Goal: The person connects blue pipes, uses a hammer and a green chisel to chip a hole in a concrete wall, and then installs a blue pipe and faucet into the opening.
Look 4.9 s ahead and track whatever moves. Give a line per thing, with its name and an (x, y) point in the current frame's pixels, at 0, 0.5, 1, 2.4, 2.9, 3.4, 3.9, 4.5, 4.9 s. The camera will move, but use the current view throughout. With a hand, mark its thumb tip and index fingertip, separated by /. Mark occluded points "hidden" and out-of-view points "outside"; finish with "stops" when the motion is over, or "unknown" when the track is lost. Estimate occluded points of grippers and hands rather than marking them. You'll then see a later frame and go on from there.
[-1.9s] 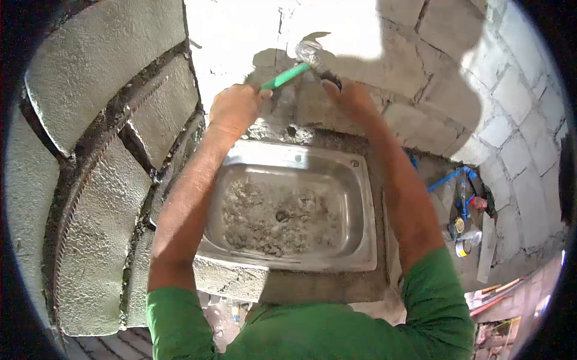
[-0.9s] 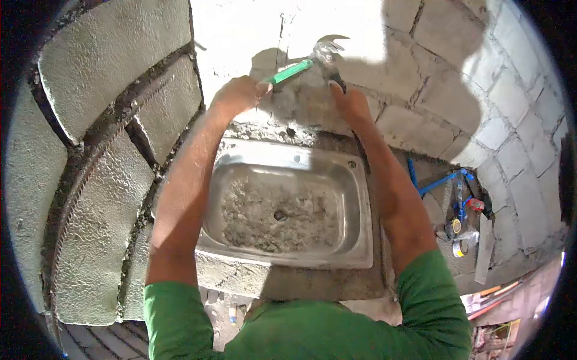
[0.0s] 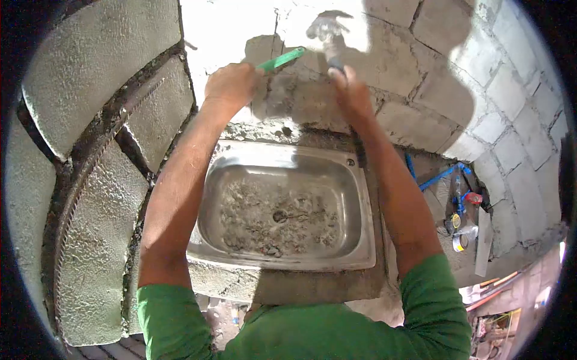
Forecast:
green-handled chisel: (278, 61) (278, 61) (268, 80) (290, 49) (295, 44) (299, 45) (269, 64) (272, 66) (284, 71)
claw hammer with black grip: (334, 62) (348, 53) (320, 90) (357, 66) (362, 70) (352, 64) (374, 101) (325, 70) (370, 55)
left hand: (258, 73)/(246, 78) (256, 74)/(244, 80) (249, 88)/(239, 92) (265, 65)/(250, 70) (268, 57)/(258, 57) (278, 60)/(265, 65) (247, 89)/(237, 92) (256, 84)/(242, 89) (269, 91)/(256, 94)
right hand: (335, 64)/(340, 62) (342, 66)/(350, 64) (321, 97)/(329, 95) (357, 79)/(366, 74) (359, 75)/(366, 79) (349, 72)/(353, 71) (374, 117)/(375, 115) (322, 80)/(332, 76) (363, 69)/(369, 65)

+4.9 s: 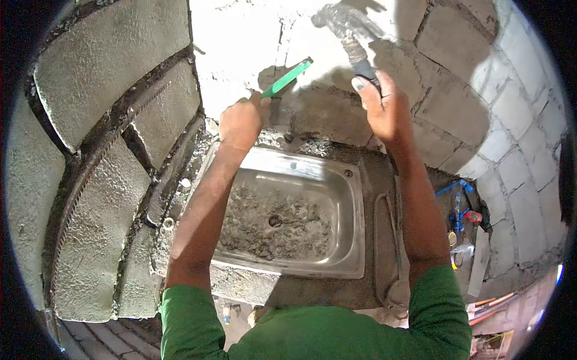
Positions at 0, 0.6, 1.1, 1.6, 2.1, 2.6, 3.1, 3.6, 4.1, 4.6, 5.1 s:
green-handled chisel: (284, 81) (289, 78) (291, 77) (283, 50) (287, 59) (287, 59) (293, 51) (295, 51) (293, 52) stops
claw hammer with black grip: (363, 69) (384, 67) (367, 64) (387, 66) (351, 74) (350, 69) (355, 56) (369, 48) (372, 41) (400, 18) (382, 22)
left hand: (268, 100)/(256, 102) (272, 97)/(259, 98) (275, 94)/(262, 94) (261, 75)/(249, 76) (267, 82)/(255, 78) (268, 77)/(254, 77) (272, 66)/(258, 68) stops
right hand: (354, 83)/(363, 79) (356, 79)/(365, 77) (355, 76)/(361, 77) (380, 76)/(384, 79) (347, 79)/(358, 74) (347, 76)/(358, 74) (355, 58)/(363, 56) (368, 53)/(371, 53) (366, 53)/(372, 51) (374, 32)/(378, 34) (363, 37)/(369, 37)

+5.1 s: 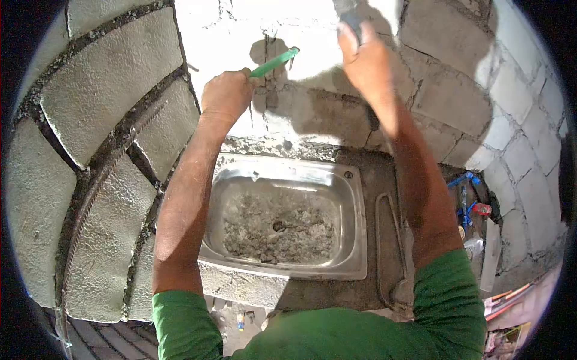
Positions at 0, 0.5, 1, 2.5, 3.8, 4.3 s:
green-handled chisel: (271, 64) (262, 77) (270, 77) (267, 123) (197, 183) (204, 175)
claw hammer with black grip: (352, 20) (361, 65) (324, 63) (363, 61) (329, 79) (312, 101)
left hand: (255, 80)/(245, 81) (247, 107)/(240, 106) (260, 97)/(250, 97) (269, 143)/(274, 150) (206, 207)/(216, 210) (209, 203)/(218, 208)
right hand: (333, 39)/(343, 38) (355, 75)/(364, 74) (325, 69)/(338, 61) (355, 70)/(364, 73) (315, 90)/(321, 87) (313, 105)/(321, 103)

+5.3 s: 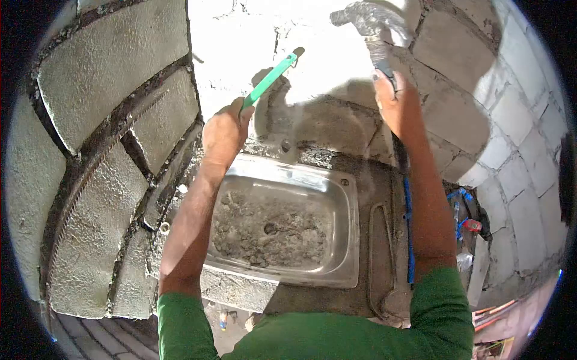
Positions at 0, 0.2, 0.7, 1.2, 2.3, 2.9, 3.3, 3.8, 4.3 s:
green-handled chisel: (269, 80) (279, 81) (287, 71) (289, 72) (276, 60) (269, 55) (271, 78) (285, 55) (291, 55)
claw hammer with black grip: (383, 67) (399, 69) (376, 61) (379, 60) (339, 46) (341, 44) (330, 84) (399, 53) (363, 58)
left hand: (250, 110)/(242, 105) (258, 107)/(249, 99) (263, 88)/(253, 88) (264, 87)/(256, 86) (257, 86)/(243, 88) (250, 73)/(240, 76) (253, 94)/(244, 93) (261, 80)/(250, 78) (269, 77)/(256, 73)
right hand: (371, 80)/(376, 80) (384, 82)/(393, 77) (361, 72)/(364, 73) (357, 73)/(361, 76) (337, 54)/(355, 53) (335, 52)/(351, 54) (327, 88)/(340, 87) (391, 64)/(400, 63) (355, 62)/(366, 63)

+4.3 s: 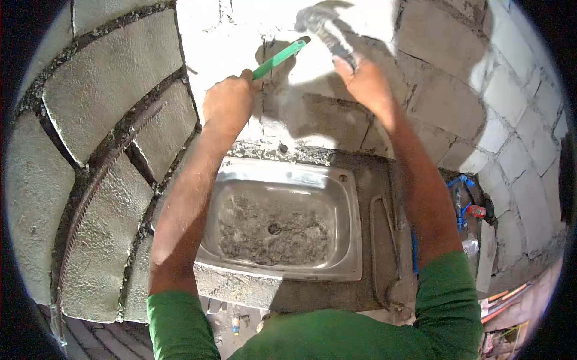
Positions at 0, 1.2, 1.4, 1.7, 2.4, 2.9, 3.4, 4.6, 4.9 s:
green-handled chisel: (276, 60) (284, 74) (263, 93) (274, 66) (266, 69) (276, 65) (274, 60) (268, 75) (263, 97)
claw hammer with black grip: (343, 55) (391, 25) (411, 49) (374, 37) (381, 71) (331, 61) (329, 70) (342, 54) (337, 84)
left hand: (257, 83)/(246, 80) (269, 109)/(263, 110) (256, 122)/(249, 124) (258, 91)/(244, 93) (247, 96)/(236, 96) (257, 86)/(245, 83) (257, 74)/(247, 74) (250, 100)/(238, 97) (247, 121)/(241, 121)
right hand: (336, 60)/(348, 59) (375, 36)/(380, 36) (400, 59)/(402, 54) (367, 48)/(371, 46) (365, 81)/(377, 80) (331, 73)/(339, 69) (323, 75)/(335, 78) (329, 68)/(338, 70) (333, 90)/(342, 92)

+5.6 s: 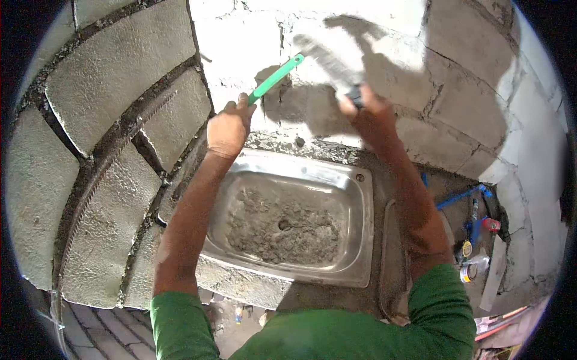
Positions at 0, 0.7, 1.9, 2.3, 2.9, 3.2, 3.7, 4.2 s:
green-handled chisel: (274, 79) (263, 83) (284, 78) (274, 55) (277, 70) (277, 46) (281, 44) (285, 44)
claw hammer with black grip: (352, 92) (350, 76) (341, 77) (372, 67) (329, 60) (375, 35) (341, 32) (370, 40)
left hand: (253, 107)/(242, 97) (255, 111)/(249, 108) (263, 84)/(255, 82) (253, 81)/(244, 79) (260, 94)/(250, 94) (258, 73)/(248, 70) (262, 67)/(251, 65) (264, 70)/(251, 70)
right hand: (342, 93)/(356, 91) (342, 85)/(359, 80) (338, 83)/(349, 86) (364, 74)/(369, 75) (330, 73)/(347, 68) (362, 48)/(380, 46) (339, 45)/(358, 42) (364, 46)/(375, 45)

